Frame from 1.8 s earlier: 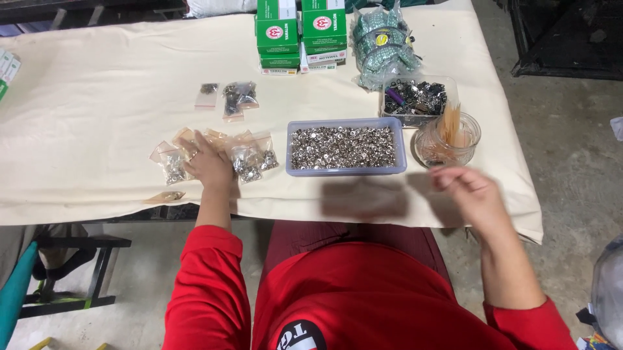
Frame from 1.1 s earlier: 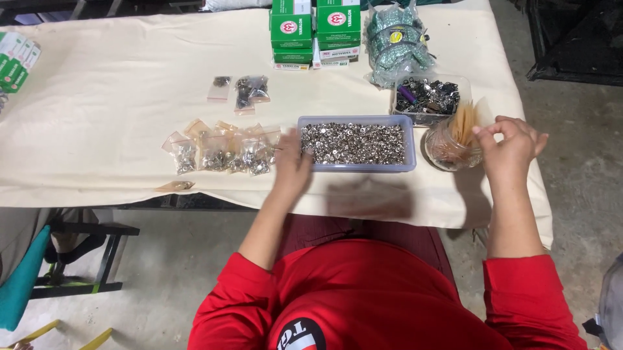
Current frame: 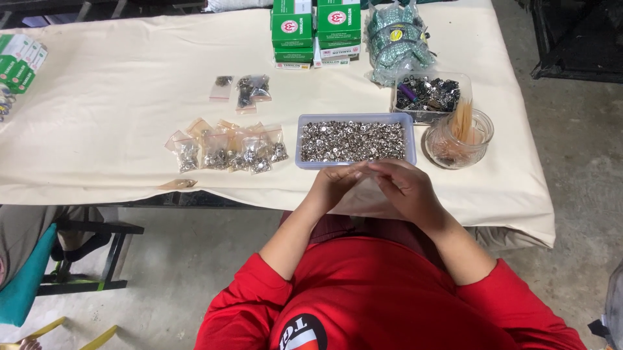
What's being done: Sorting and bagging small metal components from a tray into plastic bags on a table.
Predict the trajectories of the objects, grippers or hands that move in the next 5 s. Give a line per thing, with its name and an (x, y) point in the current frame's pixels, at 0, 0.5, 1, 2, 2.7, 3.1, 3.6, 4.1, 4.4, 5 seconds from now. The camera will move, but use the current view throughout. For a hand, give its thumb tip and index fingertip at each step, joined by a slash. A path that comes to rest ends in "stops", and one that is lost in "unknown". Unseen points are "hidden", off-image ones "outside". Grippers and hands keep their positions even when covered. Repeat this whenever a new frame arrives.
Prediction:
small clear zip bag: (363, 177) (355, 215) (350, 227) hidden hidden (332, 151) (325, 124) (340, 131) (344, 137) (348, 141)
left hand: (369, 175)/(372, 165) (369, 196)/(372, 191) (366, 198)/(380, 197) (374, 226)/(382, 215) (365, 235)/(377, 214) (338, 162)/(336, 158) (336, 127)/(323, 106) (350, 138)/(342, 115) (351, 146)/(345, 124) (354, 150)/(351, 130)
right hand: (373, 177)/(369, 164) (370, 203)/(367, 199) (373, 208)/(366, 207) (367, 231)/(362, 230) (366, 227)/(363, 232) (382, 147)/(375, 139) (362, 161)/(357, 147) (373, 148)/(369, 140) (375, 133)/(373, 126) (368, 135)/(363, 124)

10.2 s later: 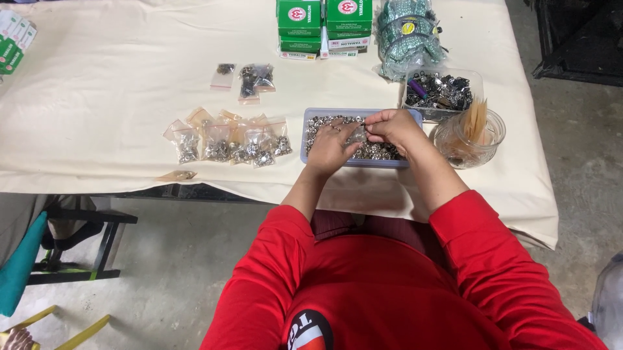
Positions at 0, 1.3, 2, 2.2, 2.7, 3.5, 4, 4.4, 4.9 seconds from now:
small clear zip bag: (356, 135) (357, 135) (357, 134) (355, 135) (357, 133) (367, 133) (364, 129) (307, 112) (285, 140)
left hand: (361, 146)/(359, 124) (360, 147)/(359, 125) (361, 146)/(359, 124) (360, 146)/(358, 124) (360, 144)/(358, 123) (367, 134)/(372, 130) (376, 136)/(380, 126) (310, 111)/(315, 107) (285, 147)/(286, 145)
right hand: (369, 130)/(367, 121) (370, 128)/(366, 119) (371, 127)/(364, 119) (373, 127)/(364, 117) (378, 132)/(367, 128) (372, 119)/(371, 112) (372, 124)/(372, 120) (392, 127)/(391, 115) (396, 134)/(394, 122)

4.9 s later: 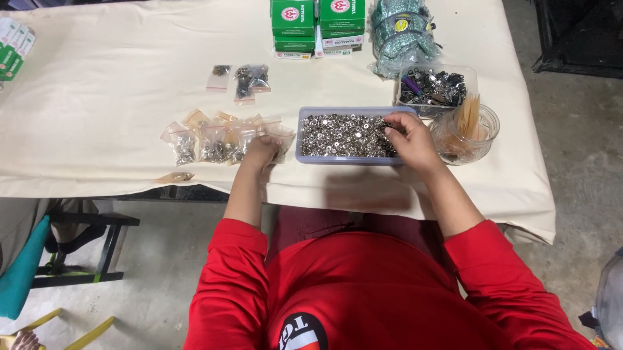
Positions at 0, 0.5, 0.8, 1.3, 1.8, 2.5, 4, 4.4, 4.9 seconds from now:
small clear zip bag: (279, 139) (272, 124) stops
small clear zip bag: hidden hidden hidden (488, 112) (489, 102) (356, 160) (369, 174) (363, 191) (361, 177)
left hand: (280, 146)/(281, 144) (272, 133)/(270, 125) (268, 137)/(240, 111) (300, 132)/(272, 104) (345, 138)/(335, 111) (352, 149)/(356, 152) (371, 171)/(375, 179) (365, 187)/(374, 182) (365, 188)/(370, 178)
right hand: (388, 131)/(386, 120) (394, 138)/(390, 127) (447, 107)/(452, 102) (470, 122)/(495, 110) (501, 114)/(499, 114) (357, 189)/(358, 183) (367, 182)/(367, 176) (364, 190)/(360, 192) (365, 185)/(363, 185)

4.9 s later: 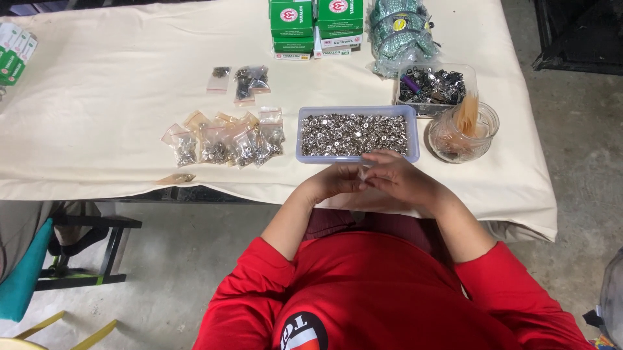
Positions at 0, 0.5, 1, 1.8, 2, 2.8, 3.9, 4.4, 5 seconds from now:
small clear zip bag: (363, 176) (355, 171) (357, 161) (322, 119) (325, 118) (349, 127) stops
handful of silver metal snaps: hidden hidden hidden hidden hidden (368, 139) (377, 130) (374, 127) (371, 127)
left hand: (367, 188)/(372, 177) (365, 179)/(369, 165) (364, 168)/(368, 159) (334, 124)/(325, 106) (335, 121)/(324, 106) (353, 138)/(346, 117) stops
right hand: (367, 184)/(365, 184) (360, 178)/(361, 175) (360, 165)/(354, 159) (377, 147)/(376, 135) (368, 152)/(368, 131) (369, 149)/(367, 143) (379, 120)/(374, 115) (371, 118)/(368, 111) (367, 121)/(363, 113)

